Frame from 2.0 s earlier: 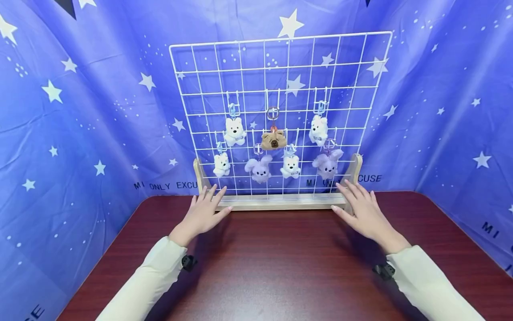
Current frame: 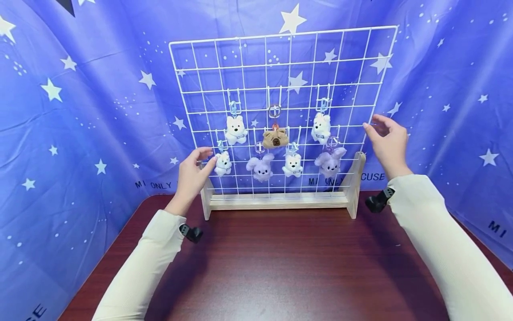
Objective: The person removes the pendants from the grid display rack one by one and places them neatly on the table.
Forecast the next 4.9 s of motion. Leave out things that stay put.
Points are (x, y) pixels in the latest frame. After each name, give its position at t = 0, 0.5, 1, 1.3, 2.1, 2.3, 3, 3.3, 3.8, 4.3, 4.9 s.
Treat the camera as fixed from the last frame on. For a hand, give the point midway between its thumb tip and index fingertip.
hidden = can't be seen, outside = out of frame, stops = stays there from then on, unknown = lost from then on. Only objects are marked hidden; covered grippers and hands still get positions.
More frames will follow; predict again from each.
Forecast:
white plush bear pendant: (224, 164) (224, 164) (224, 163) (225, 163) (224, 165) (222, 166) (230, 174) (242, 181) (268, 197) (299, 215) (323, 234)
left hand: (216, 153) (218, 149) (222, 146) (224, 146) (222, 148) (221, 148) (228, 154) (241, 164) (269, 180) (302, 199) (329, 216)

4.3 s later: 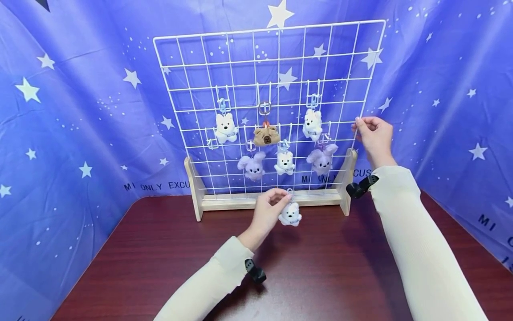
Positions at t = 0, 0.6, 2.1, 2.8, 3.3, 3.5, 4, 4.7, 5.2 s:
white plush bear pendant: (291, 214) (316, 232) stops
left hand: (294, 197) (321, 214) (321, 213) (282, 184) (245, 140) (234, 125) (222, 108) (225, 106) (225, 103)

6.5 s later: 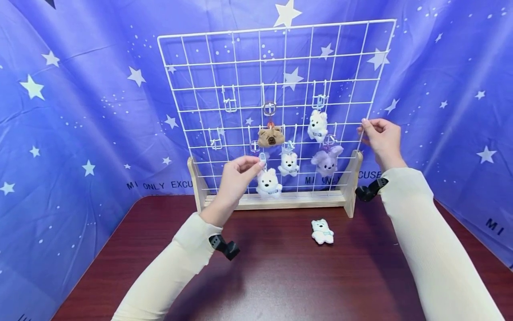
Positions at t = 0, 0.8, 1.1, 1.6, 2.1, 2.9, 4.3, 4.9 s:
white plush bear pendant: (269, 185) (295, 235) (300, 245) (302, 240) (301, 235) stops
left hand: (267, 163) (296, 217) (303, 229) (305, 221) (304, 217) (304, 220) (252, 155) (252, 146)

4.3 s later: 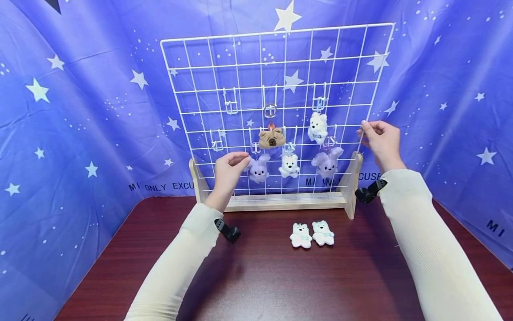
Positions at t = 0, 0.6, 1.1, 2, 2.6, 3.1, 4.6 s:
purple plush bunny pendant: (258, 169) (258, 169) (258, 169) (256, 169) (256, 171) (257, 175) (266, 239)
left hand: (253, 157) (252, 147) (255, 147) (252, 148) (252, 149) (253, 153) (263, 221)

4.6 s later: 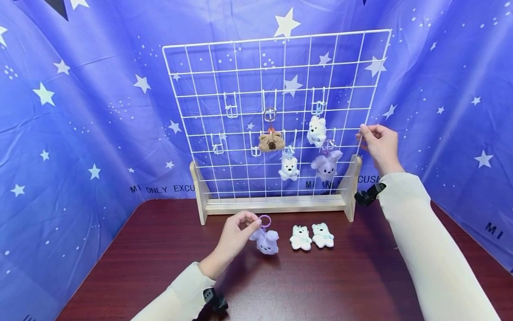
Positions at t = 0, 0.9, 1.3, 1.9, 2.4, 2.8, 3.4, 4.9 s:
purple plush bunny pendant: (266, 241) (277, 243) (278, 237) stops
left hand: (263, 223) (276, 220) (277, 217) (275, 221) (275, 221) (272, 205) (266, 173) (266, 118)

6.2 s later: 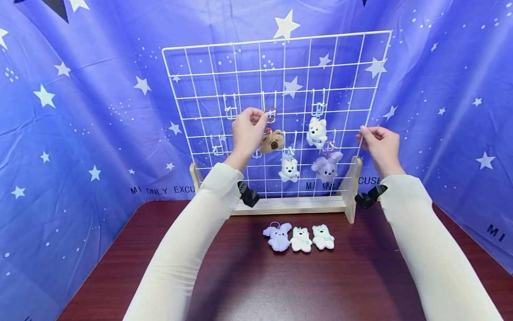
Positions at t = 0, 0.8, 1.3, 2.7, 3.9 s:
brown plush capybara pendant: (273, 141) (266, 159) (258, 186) (250, 244) (252, 237)
left hand: (269, 115) (262, 129) (253, 159) (247, 227) (252, 223)

